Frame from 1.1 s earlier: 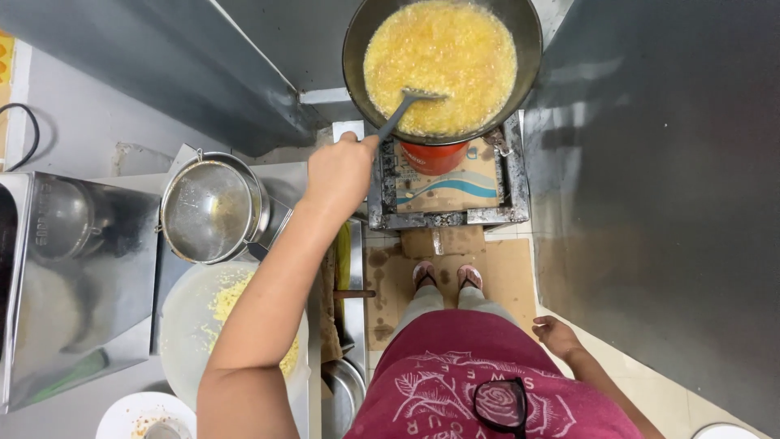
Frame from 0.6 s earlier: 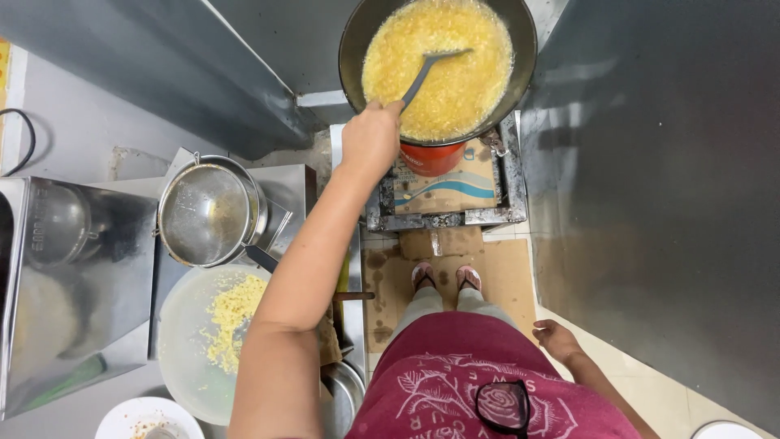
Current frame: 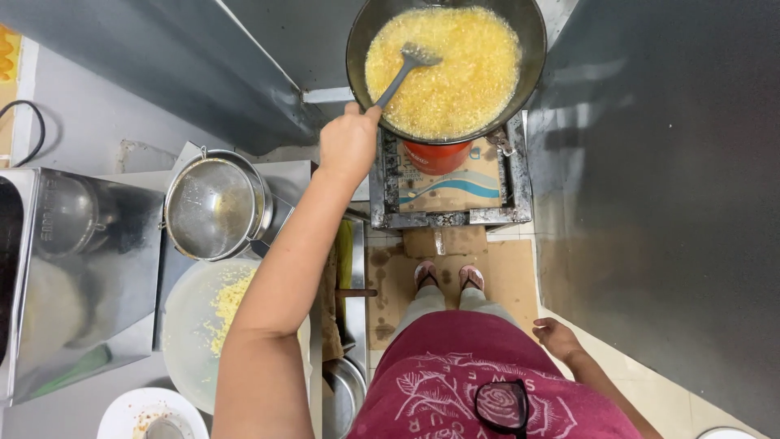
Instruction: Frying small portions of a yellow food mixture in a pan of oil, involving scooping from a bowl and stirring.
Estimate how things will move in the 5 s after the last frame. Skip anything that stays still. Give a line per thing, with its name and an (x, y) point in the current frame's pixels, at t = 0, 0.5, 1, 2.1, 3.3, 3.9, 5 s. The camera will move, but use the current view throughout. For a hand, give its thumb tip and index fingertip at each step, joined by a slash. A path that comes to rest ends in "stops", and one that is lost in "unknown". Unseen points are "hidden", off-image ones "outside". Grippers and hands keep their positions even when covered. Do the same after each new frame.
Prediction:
gray slotted spatula: (397, 80) (381, 119) (380, 140) (422, 67) (386, 129) (403, 122) (396, 87)
left hand: (356, 138)/(374, 112) (337, 177)/(355, 157) (308, 184)/(348, 170) (392, 117)/(402, 101) (341, 165)/(348, 163) (348, 174)/(374, 154) (350, 147)/(367, 128)

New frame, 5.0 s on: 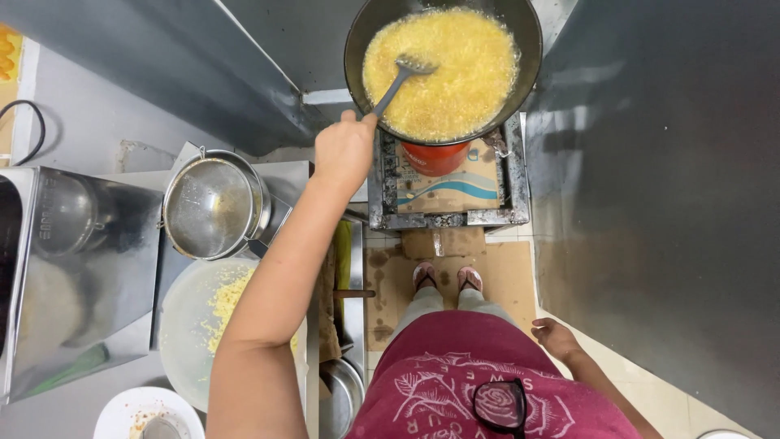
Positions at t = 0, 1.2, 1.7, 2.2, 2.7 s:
gray slotted spatula: (395, 87) (400, 117) (384, 102) (390, 142) (430, 100)
left hand: (349, 146)/(366, 128) (370, 139)/(374, 133) (347, 149)/(360, 128) (345, 195)/(371, 168) (396, 153)/(405, 146)
right hand: (532, 327)/(530, 325) (533, 327)/(532, 324) (533, 324)/(532, 322) (532, 324)/(530, 321) (470, 232)/(458, 225)

